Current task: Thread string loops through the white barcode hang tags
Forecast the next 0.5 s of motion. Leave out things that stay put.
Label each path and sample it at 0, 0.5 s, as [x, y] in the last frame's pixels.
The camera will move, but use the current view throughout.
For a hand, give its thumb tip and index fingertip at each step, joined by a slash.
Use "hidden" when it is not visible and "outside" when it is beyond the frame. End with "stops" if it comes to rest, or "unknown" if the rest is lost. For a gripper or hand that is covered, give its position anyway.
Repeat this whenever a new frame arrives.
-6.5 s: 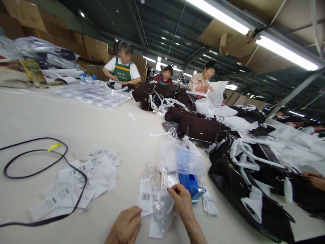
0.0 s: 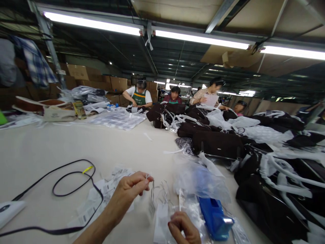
right hand: [170, 223]/[169, 229] [151, 216]/[149, 216]

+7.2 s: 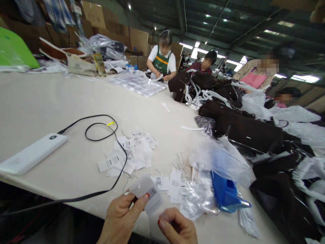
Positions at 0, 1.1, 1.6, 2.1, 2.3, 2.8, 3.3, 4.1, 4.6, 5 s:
white barcode tag with string: [148, 194] [144, 191] [147, 189] [142, 201] [147, 210] [149, 198] [152, 197] [147, 208] [153, 217] [151, 212]
small clear plastic sleeve: hidden [156, 228] [158, 223] [159, 218] [160, 216] [164, 214] [158, 226] [164, 228] [168, 229] [165, 228]
left hand: [149, 197]/[148, 205] [142, 192]/[143, 194] [147, 191]/[147, 194] [143, 197]/[145, 195] [149, 208]/[153, 202] [152, 196]/[154, 196] [153, 196]/[153, 196] [149, 203]/[153, 203] [155, 215]/[160, 210] [154, 209]/[157, 206]

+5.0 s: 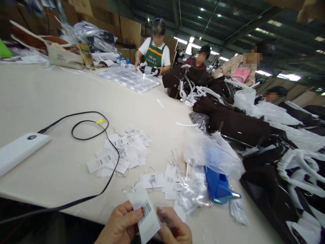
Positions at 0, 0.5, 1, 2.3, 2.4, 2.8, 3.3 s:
white barcode tag with string: [144, 211] [140, 196] [150, 191] [143, 223] [142, 220] [141, 215] [141, 207]
small clear plastic sleeve: [160, 226] [157, 224] [153, 224] [155, 227] [155, 226] [153, 223] [153, 224]
left hand: [147, 208]/[151, 204] [138, 196]/[139, 189] [153, 194]/[155, 191] unknown

